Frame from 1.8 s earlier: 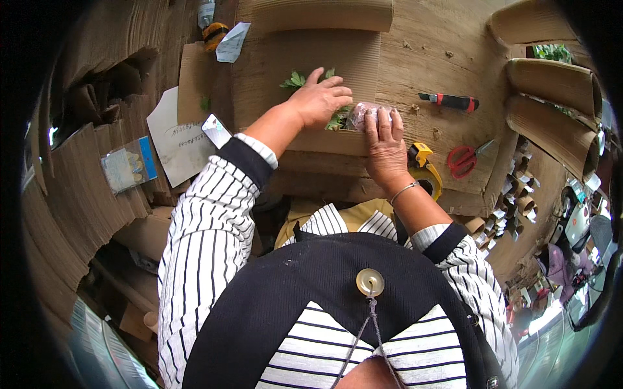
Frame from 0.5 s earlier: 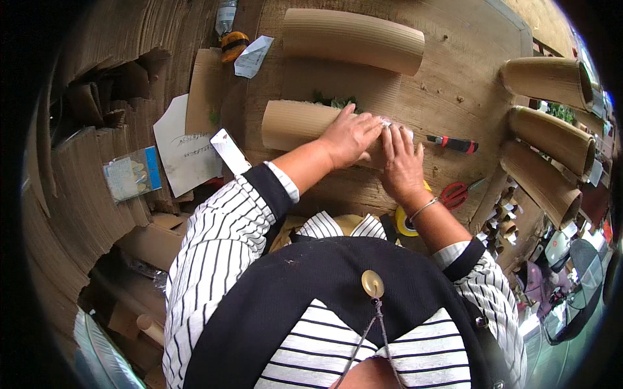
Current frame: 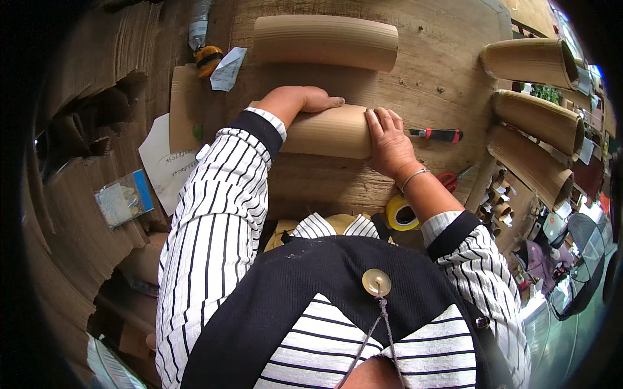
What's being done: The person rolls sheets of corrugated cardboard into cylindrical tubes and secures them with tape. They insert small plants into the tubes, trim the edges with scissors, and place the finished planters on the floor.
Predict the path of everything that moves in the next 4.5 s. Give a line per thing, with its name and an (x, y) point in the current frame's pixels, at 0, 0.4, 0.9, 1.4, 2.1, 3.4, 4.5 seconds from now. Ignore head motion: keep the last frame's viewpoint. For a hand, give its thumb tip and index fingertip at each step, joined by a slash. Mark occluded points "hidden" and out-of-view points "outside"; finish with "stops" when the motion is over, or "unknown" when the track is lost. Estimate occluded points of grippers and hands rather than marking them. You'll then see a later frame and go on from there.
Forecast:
corrugated cardboard wrapping tube: (316, 131) (315, 125) (321, 111) (305, 158) (315, 149) (308, 130) (303, 141)
small plant in plastic-wrapped pot: (377, 123) (381, 119) (386, 114) (375, 149) hidden hidden (379, 127)
curled corrugated cardboard offcut: (326, 42) (326, 42) (325, 42) (311, 88) (314, 83) (311, 68) (308, 79)
left hand: (343, 103)/(330, 109) (356, 115)/(353, 95) (350, 133)/(357, 97) (339, 177)/(347, 137) (347, 163)/(345, 136) (293, 142)/(300, 105) (333, 158)/(345, 129)
right hand: (374, 150)/(368, 110) (375, 146)/(370, 97) (364, 139)/(385, 102) (360, 184)/(361, 143) (365, 170)/(366, 121) (370, 144)/(363, 106) (357, 163)/(359, 117)

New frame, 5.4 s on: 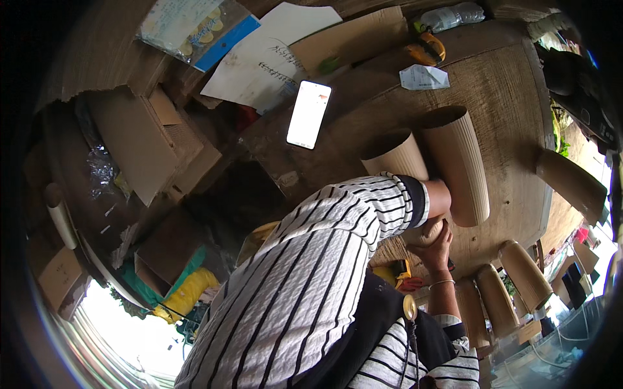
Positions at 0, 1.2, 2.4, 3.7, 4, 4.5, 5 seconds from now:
corrugated cardboard wrapping tube: (405, 173) (419, 157) (417, 197) (399, 181) (397, 184) (391, 179) (398, 187)
small plant in plastic-wrapped pot: hidden hidden hidden (440, 232) (428, 246) (424, 243) (434, 232)
red and black utility knife: (441, 252) (441, 252) (441, 252) (459, 250) (430, 165) (443, 200) (450, 227)
left hand: (420, 225)/(431, 213) (429, 218)/(436, 201) (418, 206)/(416, 178) (401, 210)/(433, 190) (403, 212)/(428, 200) (396, 211)/(421, 197) (398, 204)/(428, 192)
right hand: (408, 248)/(444, 221) (420, 240)/(455, 208) (425, 247)/(443, 206) (448, 256)/(459, 250) (436, 186)/(439, 159) (422, 161)/(411, 139) (456, 243)/(451, 221)

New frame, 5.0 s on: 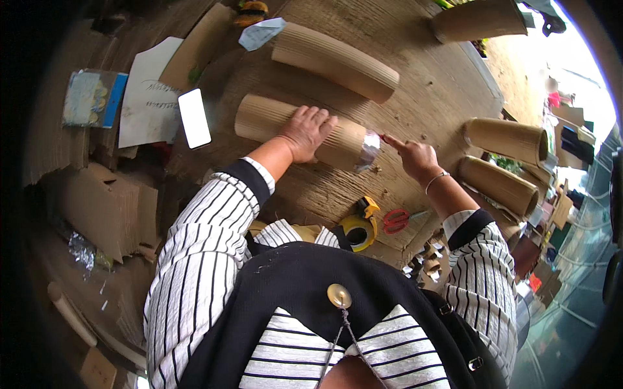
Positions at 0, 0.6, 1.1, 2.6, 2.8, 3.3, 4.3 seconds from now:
corrugated cardboard wrapping tube: (304, 131) (290, 150) (294, 154) (281, 164) (276, 167) (270, 180) (267, 184)
small plant in plastic-wrapped pot: (369, 152) (349, 174) hidden (344, 179) (344, 183) (329, 196) hidden
curled corrugated cardboard offcut: (336, 63) (336, 63) (340, 86) (313, 14) stops
red and black utility knife: (387, 140) (408, 148) stops
yellow tape dispenser: (359, 227) (359, 227) (359, 227) (359, 227) (359, 227) (356, 215) (334, 220)
left hand: (317, 147)/(334, 118) (302, 168)/(322, 141) (342, 130)/(380, 103) (322, 162)/(327, 162) (311, 181)/(328, 166) (296, 202)/(319, 186) (311, 213)/(323, 201)
right hand: (405, 152)/(384, 134) (335, 178)/(352, 153) (323, 187)/(333, 149) (317, 197)/(316, 177) (311, 199)/(312, 179) (359, 223)/(376, 216) (340, 213)/(357, 195)

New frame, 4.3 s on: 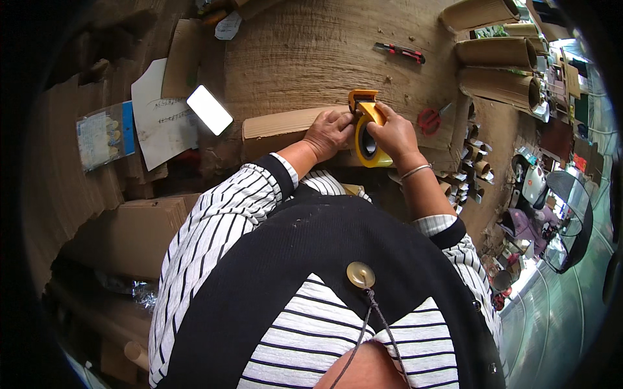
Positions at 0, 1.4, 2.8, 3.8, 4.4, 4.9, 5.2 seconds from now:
corrugated cardboard wrapping tube: (297, 134) (296, 123) (296, 69) (292, 86) (296, 56) (290, 47) (297, 42)
small plant in plastic-wrapped pot: hidden (356, 112) (349, 66) (351, 87) (351, 52) (349, 44) (346, 35)
yellow tape dispenser: (370, 131) (361, 157) (353, 131) (368, 146) (356, 89) (364, 133) (349, 94)
left hand: (348, 142)/(353, 125) (338, 136)/(349, 98) (329, 82)/(333, 44) (332, 107)/(344, 64) (328, 61)/(332, 26) (332, 62)/(333, 20) (329, 47)/(332, 21)
right hand: (372, 123)/(379, 104) (358, 176)/(373, 149) (350, 154)/(360, 126) (366, 173)/(380, 144) (350, 113)/(363, 87) (360, 152)/(373, 121) (348, 103)/(355, 83)

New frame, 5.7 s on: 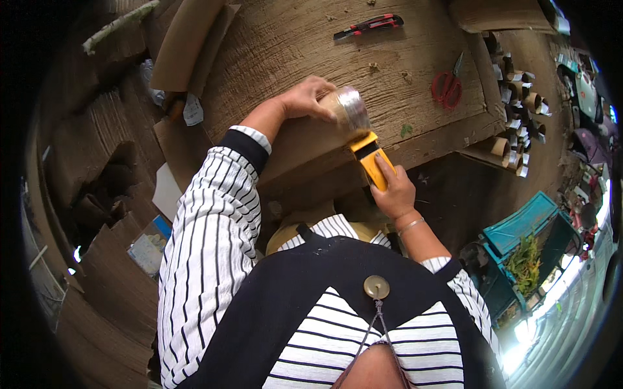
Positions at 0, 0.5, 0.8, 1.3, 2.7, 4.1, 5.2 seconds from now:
corrugated cardboard wrapping tube: (297, 129) (266, 113) (273, 100) (245, 80) (287, 118) (285, 82) (293, 150)
small plant in plastic-wrapped pot: (351, 109) (331, 81) (327, 68) (304, 35) (359, 113) (349, 70) (362, 137)
yellow tape dispenser: (372, 161) (358, 155) (360, 134) (322, 72) (407, 113) (383, 186) (406, 143)
left hand: (331, 121)/(333, 92) (324, 105)/(307, 62) (313, 94)/(301, 52) (301, 68)/(285, 24) (332, 135)/(324, 88) (354, 90)/(345, 52) (341, 168)/(322, 120)
right hand: (374, 185)/(377, 156) (362, 187)/(365, 151) (366, 163)/(363, 132) (331, 106)/(327, 69) (418, 129)/(411, 99) (386, 180)/(381, 156) (419, 147)/(401, 134)

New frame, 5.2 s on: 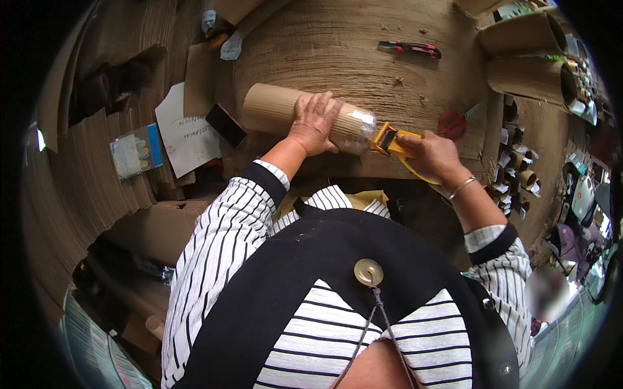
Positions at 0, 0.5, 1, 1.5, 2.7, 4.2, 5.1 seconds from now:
corrugated cardboard wrapping tube: (302, 117) (311, 94) (311, 88) (312, 71) (376, 139) (363, 137) (312, 128)
small plant in plastic-wrapped pot: (365, 131) (366, 105) (370, 99) (374, 79) hidden (390, 82) (332, 73)
yellow tape dispenser: (401, 150) (387, 136) (338, 152) (373, 193) (451, 148) (417, 146) (368, 152)
left hand: (335, 150)/(338, 102) (360, 121)/(374, 83) (367, 112)/(376, 79) (326, 89)/(333, 55) (379, 118)/(384, 105) (327, 154)/(323, 115) (279, 165)/(286, 135)
right hand: (411, 157)/(400, 141) (393, 136)/(395, 117) (338, 156)/(336, 141) (372, 196)/(381, 175) (456, 163)/(480, 136) (424, 149)/(411, 117) (375, 152)/(361, 121)

